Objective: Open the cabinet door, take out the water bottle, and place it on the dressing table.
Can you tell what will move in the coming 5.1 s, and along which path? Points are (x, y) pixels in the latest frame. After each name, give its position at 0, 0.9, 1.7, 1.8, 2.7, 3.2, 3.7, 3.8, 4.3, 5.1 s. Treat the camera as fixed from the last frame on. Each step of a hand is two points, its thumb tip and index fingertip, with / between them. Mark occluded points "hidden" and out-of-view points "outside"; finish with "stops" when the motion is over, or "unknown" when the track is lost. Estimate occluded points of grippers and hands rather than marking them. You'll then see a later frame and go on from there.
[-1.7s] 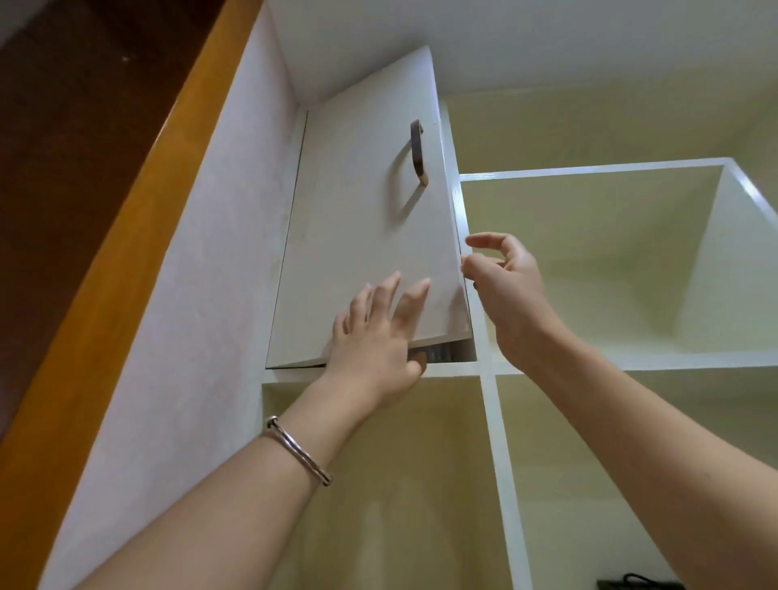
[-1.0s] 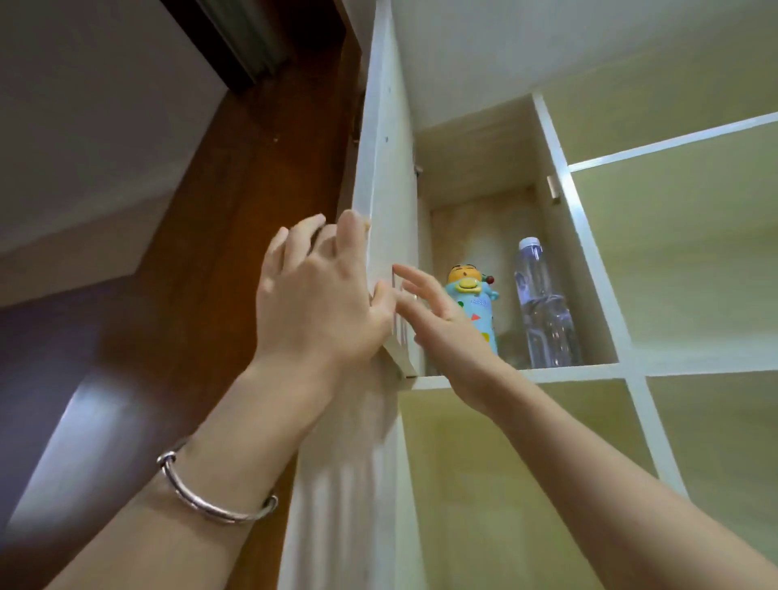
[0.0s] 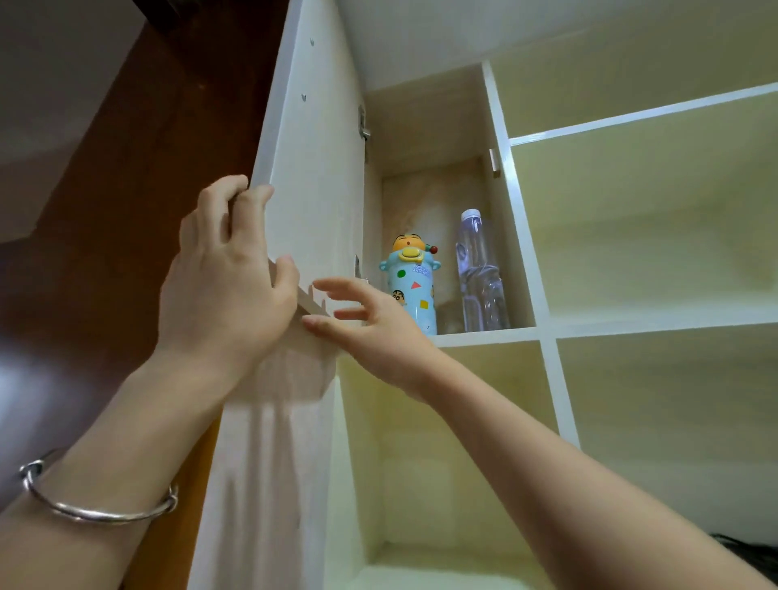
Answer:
white cabinet door with metal handle: (316, 158) (300, 218) (300, 218) (300, 218) hidden hidden hidden hidden hidden hidden
blue cartoon character bottle: (412, 287) (415, 289) (413, 273) (418, 264) hidden hidden hidden hidden hidden hidden
clear plastic water bottle: (480, 275) (479, 277) (472, 244) (482, 227) hidden hidden hidden hidden hidden hidden
left hand: (281, 255)/(262, 186) (436, 296)/(400, 263) (447, 289)/(394, 284) (451, 277)/(395, 273) unknown
right hand: (301, 316)/(306, 281) (465, 285)/(479, 255) (450, 276)/(489, 232) (456, 259)/(497, 220) unknown

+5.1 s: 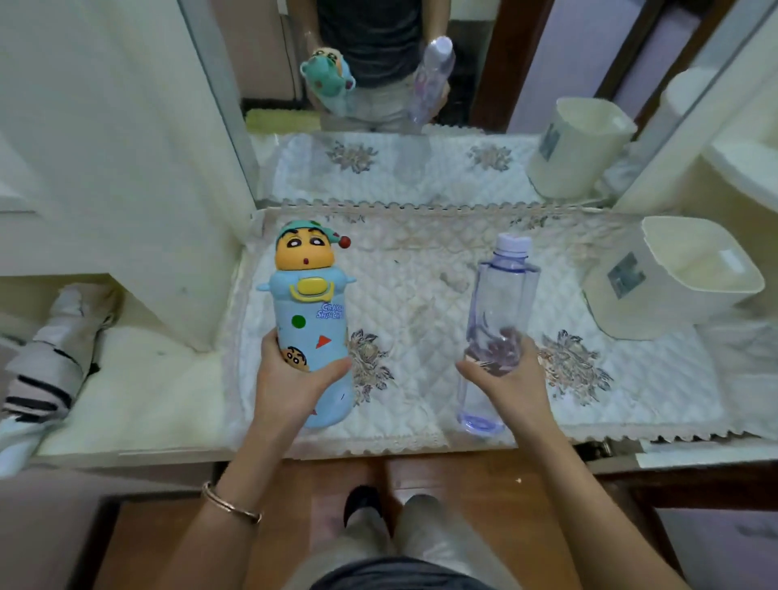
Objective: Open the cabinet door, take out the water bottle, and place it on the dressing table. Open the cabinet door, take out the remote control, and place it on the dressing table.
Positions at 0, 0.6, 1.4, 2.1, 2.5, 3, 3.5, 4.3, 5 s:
blue cartoon character bottle: (311, 326) (296, 257) (316, 287) (312, 287) (315, 285) (315, 285) hidden hidden hidden
clear plastic water bottle: (497, 335) (368, 247) (386, 273) (380, 277) (376, 278) (376, 278) hidden hidden hidden
left hand: (353, 365)/(303, 334) (330, 301)/(288, 267) (346, 323)/(316, 289) (337, 327)/(306, 294) (273, 378)/(263, 362) outside outside outside unknown
right hand: (456, 363)/(492, 328) (344, 288)/(366, 254) (362, 319)/(373, 288) (365, 317)/(380, 285) (385, 341)/(406, 308) (390, 568)/(380, 550) outside outside unknown

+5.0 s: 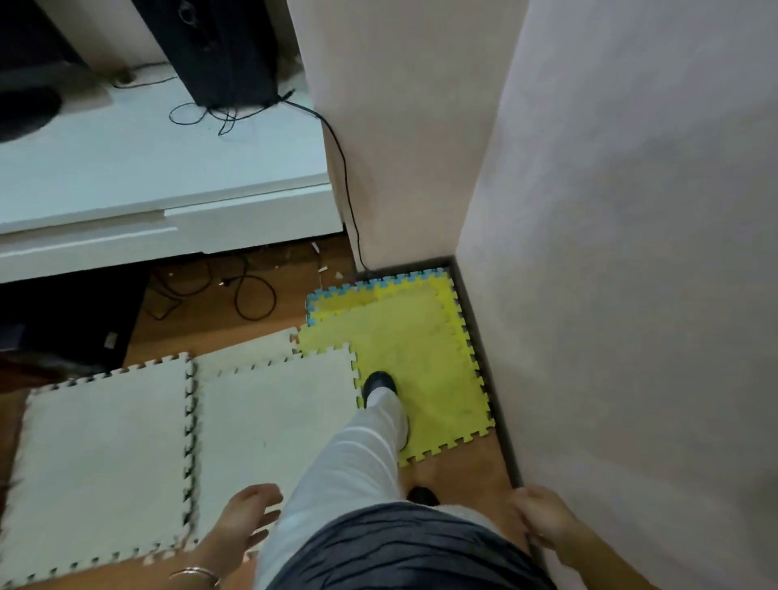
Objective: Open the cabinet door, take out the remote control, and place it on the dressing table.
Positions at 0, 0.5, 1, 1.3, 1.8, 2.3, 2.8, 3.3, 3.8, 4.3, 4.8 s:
left hand: (278, 489)/(283, 491) (275, 329)/(280, 328) (277, 286)/(279, 293) (251, 253)/(255, 259) outside unknown
right hand: (518, 503)/(515, 508) (431, 277)/(429, 273) (448, 227)/(447, 229) (394, 183)/(390, 181) outside unknown

